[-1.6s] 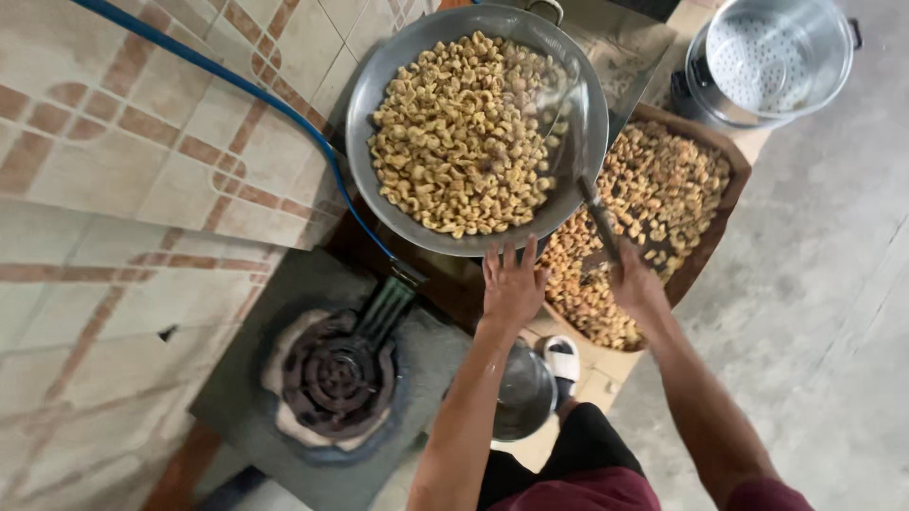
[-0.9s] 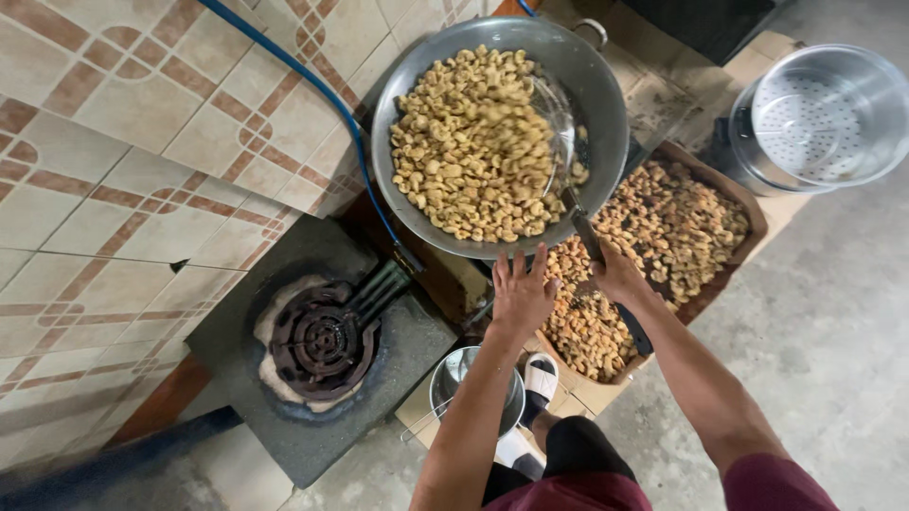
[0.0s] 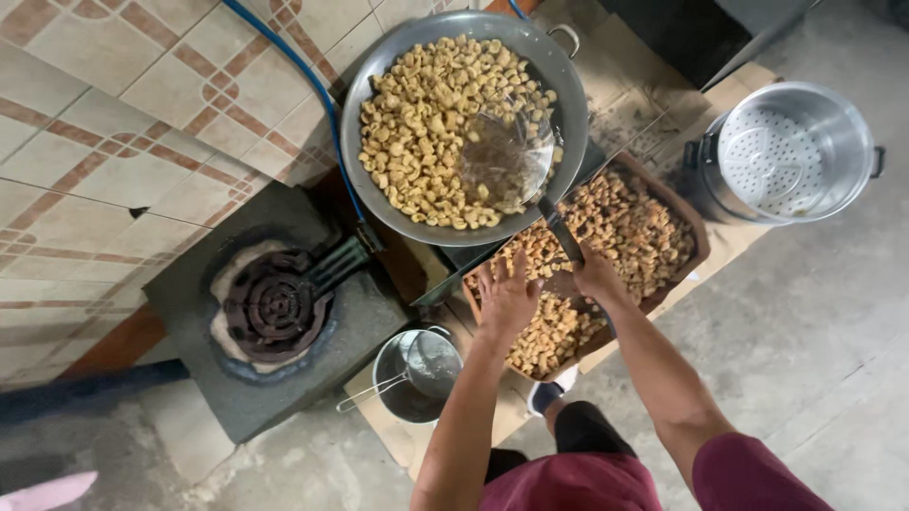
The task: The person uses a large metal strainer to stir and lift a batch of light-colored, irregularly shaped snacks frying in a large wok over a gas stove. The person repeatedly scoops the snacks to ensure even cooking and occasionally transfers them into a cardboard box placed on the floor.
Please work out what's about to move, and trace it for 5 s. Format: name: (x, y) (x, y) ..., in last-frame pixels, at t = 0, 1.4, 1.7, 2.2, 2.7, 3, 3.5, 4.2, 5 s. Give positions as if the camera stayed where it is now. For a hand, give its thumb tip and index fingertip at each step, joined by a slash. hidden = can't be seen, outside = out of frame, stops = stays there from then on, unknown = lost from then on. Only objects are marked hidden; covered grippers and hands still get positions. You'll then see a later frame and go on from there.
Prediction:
wire mesh strainer with black handle: (523, 170) (540, 193) (540, 190) (536, 190) (531, 150) (519, 128) (467, 108) (452, 169) (489, 184)
left hand: (540, 283)/(519, 249) (549, 294)/(529, 256) (553, 287)/(533, 249) (541, 287)/(528, 251) (507, 272)/(498, 235) (487, 252)/(479, 215) (462, 243)/(457, 207) (460, 247)/(449, 211) (501, 261)/(487, 226)
right hand: (574, 262)/(578, 245) (608, 314)/(622, 304) (608, 306)/(618, 288) (597, 292)/(603, 271) (576, 251)/(583, 235) (548, 212)/(555, 201) (512, 188)/(517, 180) (532, 236)/(529, 223) (594, 238)/(580, 221)

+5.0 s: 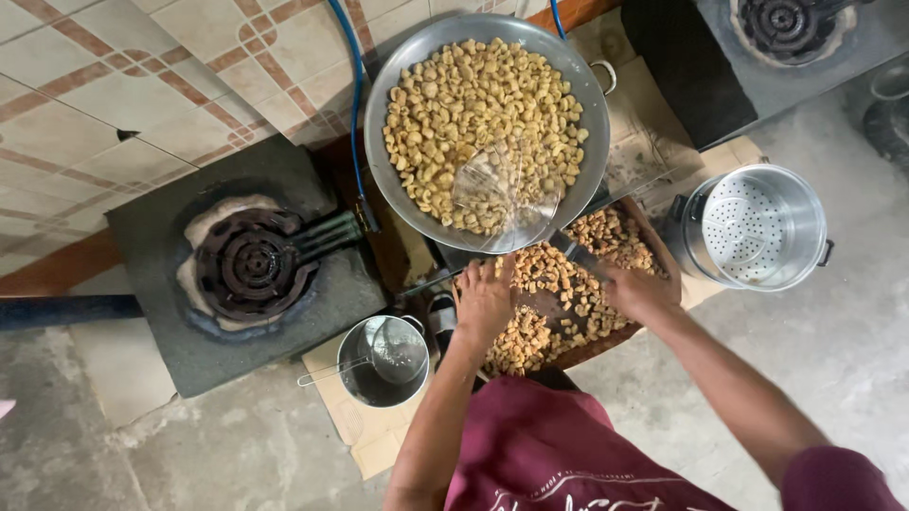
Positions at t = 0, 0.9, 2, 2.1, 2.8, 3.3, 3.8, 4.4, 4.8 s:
wire mesh strainer with black handle: (514, 207) (578, 174) (518, 122) (489, 124) (470, 134) (465, 156) (468, 172) (519, 205) (554, 197)
left hand: (515, 290)/(508, 253) (588, 296)/(592, 260) (497, 245)/(504, 208) (495, 244)/(501, 207) (474, 253)/(474, 212) (473, 255)/(470, 217) (489, 269)/(490, 232) (528, 289)/(525, 252) (556, 296)/(551, 261)
right hand: (606, 286)/(594, 265) (609, 272)/(615, 255) (545, 221)/(551, 212) (522, 218)/(519, 216) (523, 211)/(522, 187) (528, 242)/(528, 227) (534, 261)/(532, 243) (603, 284)/(592, 267) (637, 283)/(625, 262)

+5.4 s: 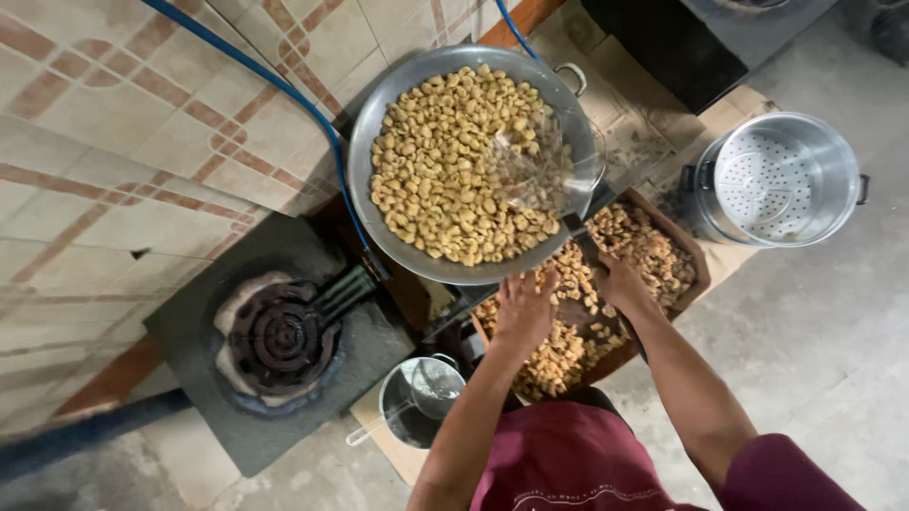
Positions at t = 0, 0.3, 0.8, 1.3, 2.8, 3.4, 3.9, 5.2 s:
wire mesh strainer with black handle: (554, 179) (534, 150) (491, 132) (480, 141) (492, 213) (522, 210) (526, 191) (496, 219)
left hand: (554, 306)/(549, 269) (527, 299)/(523, 263) (487, 274)/(486, 236) (472, 272)/(470, 235) (496, 305)/(485, 268) (548, 321)/(535, 285) (540, 318)/(532, 281) (502, 318)/(487, 278)
right hand: (599, 272)/(603, 252) (575, 249)/(579, 242) (533, 222)/(537, 214) (517, 227)/(519, 218) (578, 285)/(574, 267) (614, 280)/(607, 267) (591, 265)/(594, 248) (568, 287)/(576, 279)

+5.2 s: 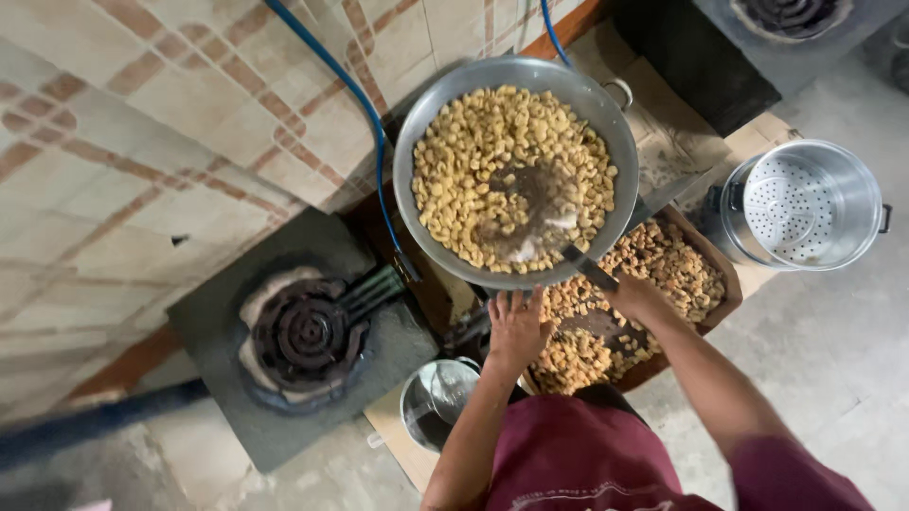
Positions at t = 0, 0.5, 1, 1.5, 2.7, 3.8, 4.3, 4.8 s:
wire mesh strainer with black handle: (537, 224) (560, 185) (602, 124) (554, 155) (551, 52) (533, 168) (602, 130) (576, 188)
left hand: (548, 323)/(535, 282) (570, 322)/(551, 286) (574, 321)/(552, 285) (560, 322)/(536, 288) (558, 275)/(538, 239) (558, 320)/(533, 286) (546, 320)/(530, 284) (523, 326)/(510, 290)
right hand: (607, 297)/(613, 289) (616, 283)/(619, 278) (646, 201)/(654, 186) (611, 243)/(617, 245) (646, 113)/(650, 108) (607, 236)/(617, 241) (634, 263)/(659, 232) (549, 275)/(553, 276)

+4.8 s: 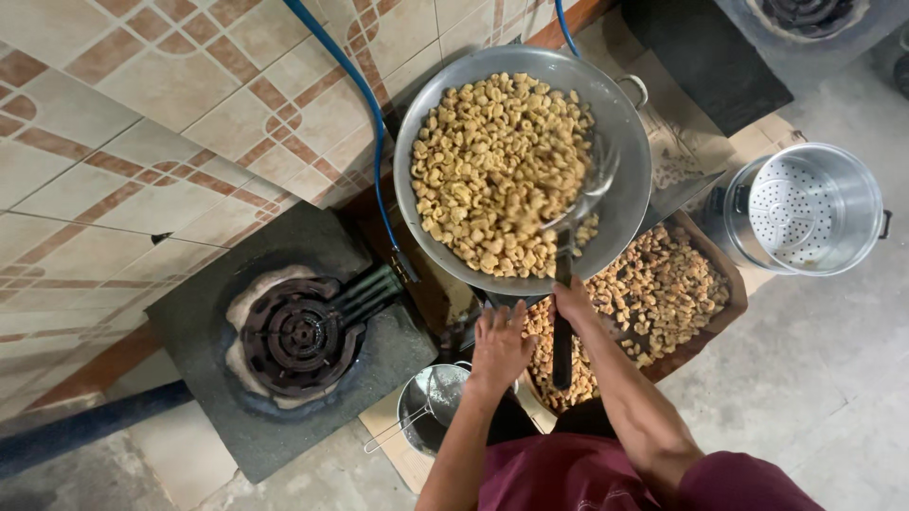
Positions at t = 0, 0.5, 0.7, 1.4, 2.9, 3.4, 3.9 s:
wire mesh strainer with black handle: (582, 193) (536, 165) (535, 180) (621, 169) (553, 197) (610, 88) (566, 145)
left hand: (533, 336)/(518, 299) (514, 330)/(501, 295) (516, 336)/(501, 301) (562, 376)/(546, 339) (559, 354)/(536, 319) (598, 324)/(581, 286) (568, 327)/(547, 292)
right hand: (554, 282)/(558, 283) (569, 307)/(575, 304) (562, 303)/(563, 308) (604, 308)/(619, 302) (585, 292)/(584, 294) (685, 194)/(692, 190) (632, 222)/(638, 204)

